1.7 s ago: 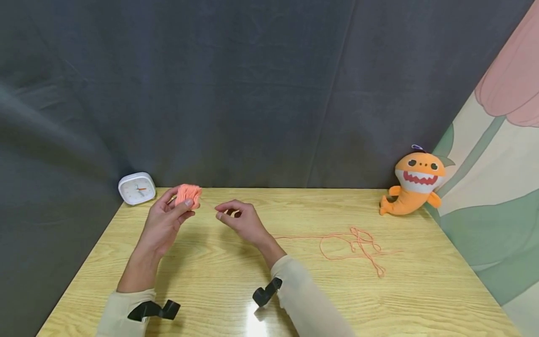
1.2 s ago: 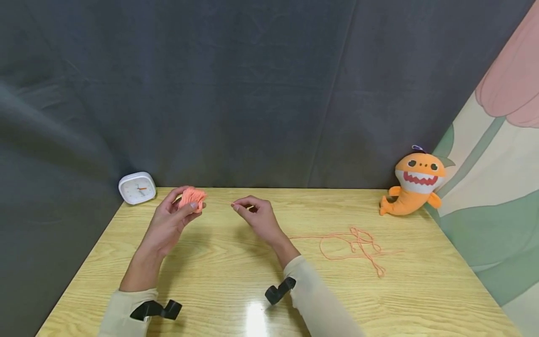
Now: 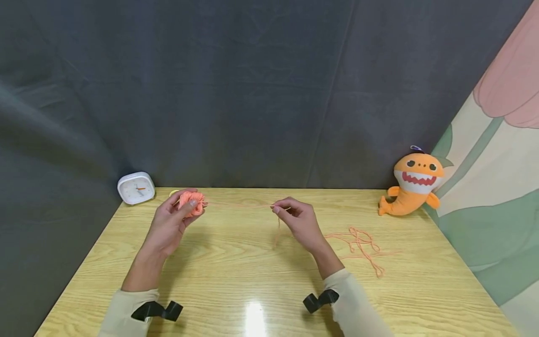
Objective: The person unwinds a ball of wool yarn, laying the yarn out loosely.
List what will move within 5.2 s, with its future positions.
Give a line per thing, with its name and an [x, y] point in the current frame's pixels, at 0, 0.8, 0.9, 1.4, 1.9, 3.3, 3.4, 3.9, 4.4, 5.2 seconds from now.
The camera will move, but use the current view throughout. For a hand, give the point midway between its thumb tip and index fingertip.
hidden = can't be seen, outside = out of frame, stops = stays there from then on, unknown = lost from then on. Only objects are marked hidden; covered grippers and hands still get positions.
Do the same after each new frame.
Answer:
coral yarn ball: [192, 202] [189, 202] [188, 202] [189, 202] [191, 203] [196, 208] [196, 208] [198, 211] [195, 210] [195, 214]
left hand: [204, 196] [200, 195] [200, 195] [199, 195] [202, 197] [210, 202] [211, 203] [216, 206] [214, 208] [212, 213]
right hand: [280, 209] [316, 206] [320, 207] [339, 206] [350, 203] [363, 206] [365, 205] [368, 205] [383, 206] [404, 206]

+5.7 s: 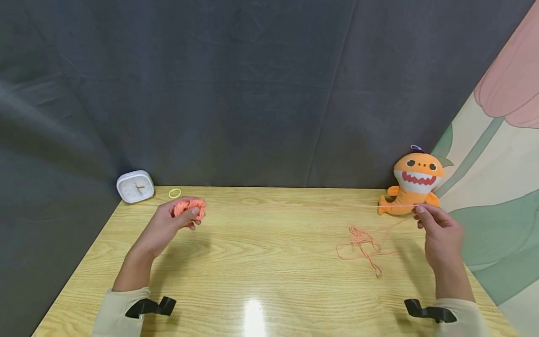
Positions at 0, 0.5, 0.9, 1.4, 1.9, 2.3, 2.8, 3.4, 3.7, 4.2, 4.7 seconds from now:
right hand: [422, 205] [429, 210] [410, 219] [383, 227] [398, 215] [353, 211] [290, 209] [248, 216] [239, 220] [236, 228] [236, 229]

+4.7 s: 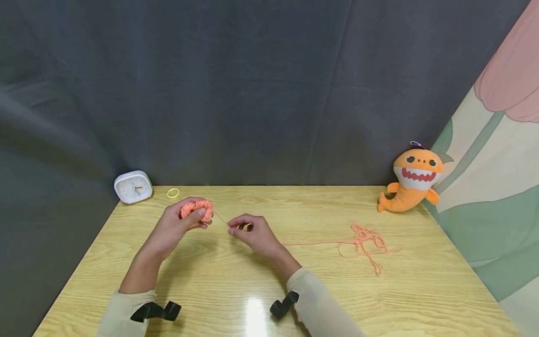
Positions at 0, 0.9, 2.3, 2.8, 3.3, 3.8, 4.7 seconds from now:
left hand: [213, 207] [211, 207] [209, 206] [208, 206] [208, 207] [207, 204] [203, 203]
right hand: [235, 228] [272, 214] [341, 209] [361, 208] [376, 202] [388, 206] [419, 206]

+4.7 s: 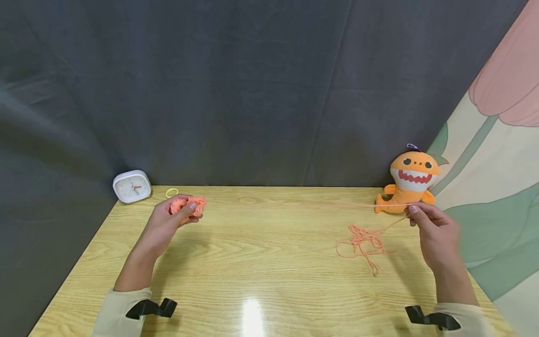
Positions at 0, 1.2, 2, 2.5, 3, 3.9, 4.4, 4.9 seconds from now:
right hand: [416, 207] [458, 208] [374, 227] [377, 219] [316, 211] [253, 216] [235, 219] [239, 219]

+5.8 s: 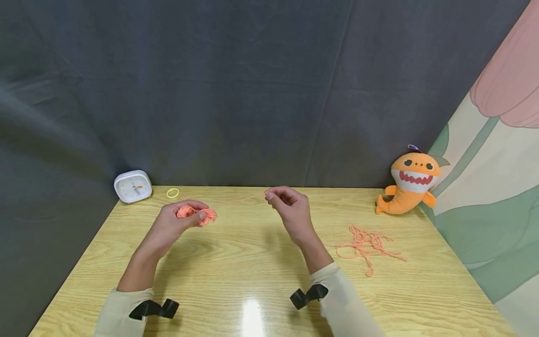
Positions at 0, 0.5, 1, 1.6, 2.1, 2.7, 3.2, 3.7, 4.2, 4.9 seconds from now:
coral yarn ball: [196, 214] [193, 211] [190, 205] [187, 204] [185, 203] [184, 204] [183, 203] stops
left hand: [212, 211] [209, 206] [203, 200] [201, 198] [200, 197] [199, 198] stops
right hand: [273, 196] [279, 206] [282, 216] [304, 212] [329, 203] [368, 198] [388, 201] [385, 206] [386, 209] [404, 212]

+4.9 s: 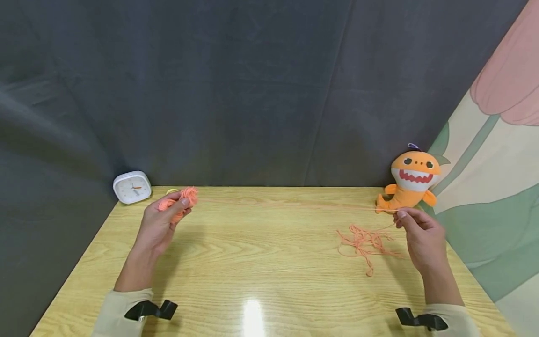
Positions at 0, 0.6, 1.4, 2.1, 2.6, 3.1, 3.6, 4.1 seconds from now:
right hand: [403, 212] [427, 208] [446, 212] [388, 228] [383, 213] [323, 201] [281, 201] [246, 206]

